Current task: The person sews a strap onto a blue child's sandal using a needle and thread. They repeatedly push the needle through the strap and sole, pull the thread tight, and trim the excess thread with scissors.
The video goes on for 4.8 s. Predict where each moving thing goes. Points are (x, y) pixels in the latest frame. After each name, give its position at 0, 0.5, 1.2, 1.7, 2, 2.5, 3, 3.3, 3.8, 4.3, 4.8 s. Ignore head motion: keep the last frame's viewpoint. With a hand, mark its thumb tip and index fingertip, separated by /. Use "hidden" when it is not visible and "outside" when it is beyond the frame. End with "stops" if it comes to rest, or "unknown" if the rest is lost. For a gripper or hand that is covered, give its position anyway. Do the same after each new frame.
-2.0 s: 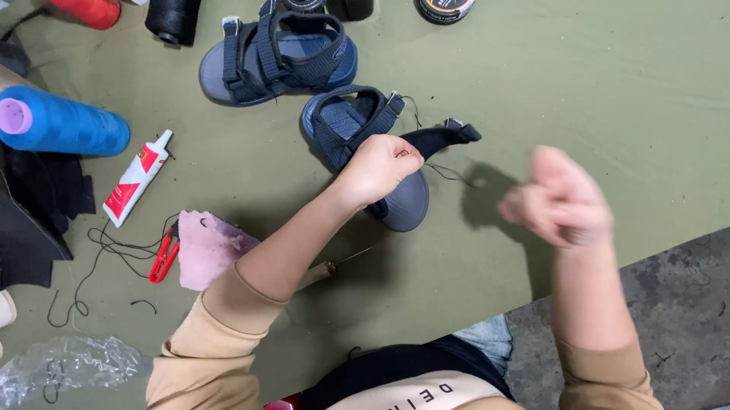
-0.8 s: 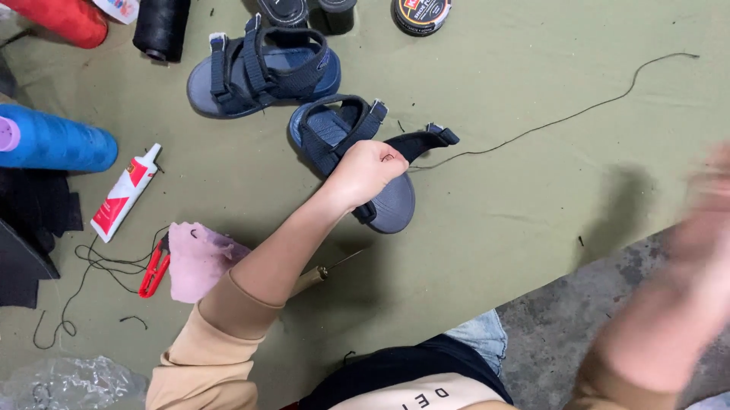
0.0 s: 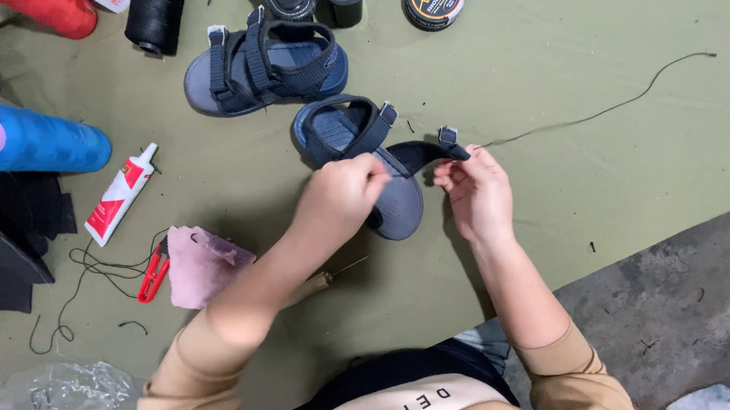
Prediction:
blue child's sandal with loose strap: (354, 154) (354, 154) (369, 168) stops
long black sewing thread: (553, 126) (551, 123) (529, 100) (540, 109) (543, 113) (556, 161) (546, 162) (551, 156) (546, 135) stops
red thread snips: (154, 273) (154, 273) (154, 273) (154, 273) (154, 273) (154, 273) (160, 268) (132, 278) (344, 231) (393, 193) (395, 190)
left hand: (380, 177)/(381, 183) (386, 177)/(380, 199) (371, 187)/(361, 212) (363, 150)/(359, 170) (295, 192)/(296, 168) (304, 309)/(302, 286) (161, 296)/(143, 272) (142, 300)/(117, 280) (348, 250)/(322, 240) (396, 203)/(373, 201) (400, 200)/(375, 200)
right hand: (465, 149)/(457, 157) (493, 132)/(478, 135) (485, 121)/(471, 129) (506, 134)/(491, 129) (487, 169)/(483, 157) (443, 196)/(436, 183) (421, 202)/(413, 184) (403, 196)/(403, 179) (420, 177)/(421, 179) (430, 170)/(428, 177) (430, 172)/(427, 181)

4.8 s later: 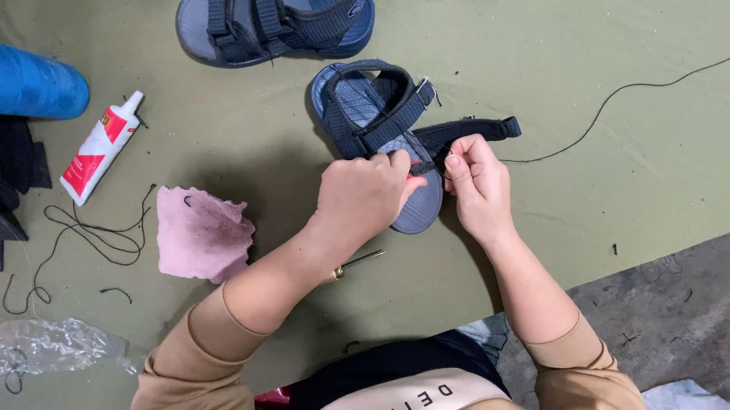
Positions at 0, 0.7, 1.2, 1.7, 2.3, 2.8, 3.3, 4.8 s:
blue child's sandal with loose strap: (378, 139) (378, 139) (378, 139) (378, 139) (391, 154) (398, 172) (393, 172) (399, 245)
red thread snips: (412, 171) (413, 173) (423, 172) (236, 181) (221, 246) (189, 257) (194, 264) (194, 274)
left hand: (416, 182)/(389, 180) (413, 182)/(388, 181) (420, 182)/(396, 183) (262, 188)/(258, 194) (236, 249)/(230, 262) (207, 258)/(203, 261) (212, 270)/(195, 269) (413, 266)/(407, 266)
right hand: (453, 153)/(449, 163) (463, 150)/(459, 152) (468, 151)/(466, 154) (524, 174)/(543, 154) (444, 156)/(453, 148) (451, 108)/(429, 107) (430, 140)/(420, 121) (458, 245)/(445, 131)

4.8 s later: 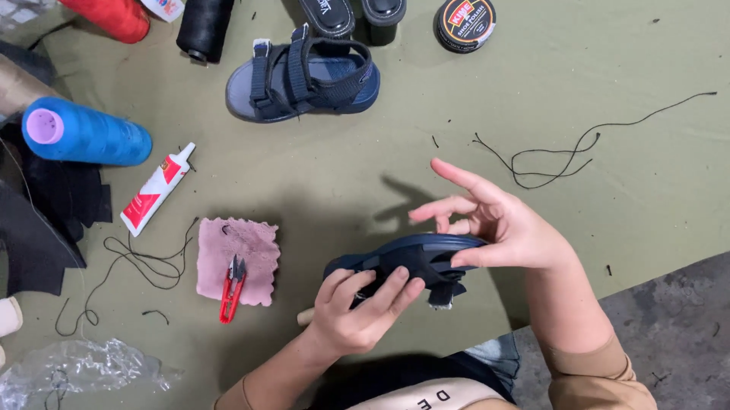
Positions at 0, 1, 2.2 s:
blue child's sandal with loose strap: (405, 262) (346, 241) (362, 247)
left hand: (418, 280)/(412, 279) (329, 281)/(340, 270) (337, 278)/(338, 283)
right hand: (454, 260)/(438, 167) (429, 241)/(427, 182) (445, 211)/(436, 146)

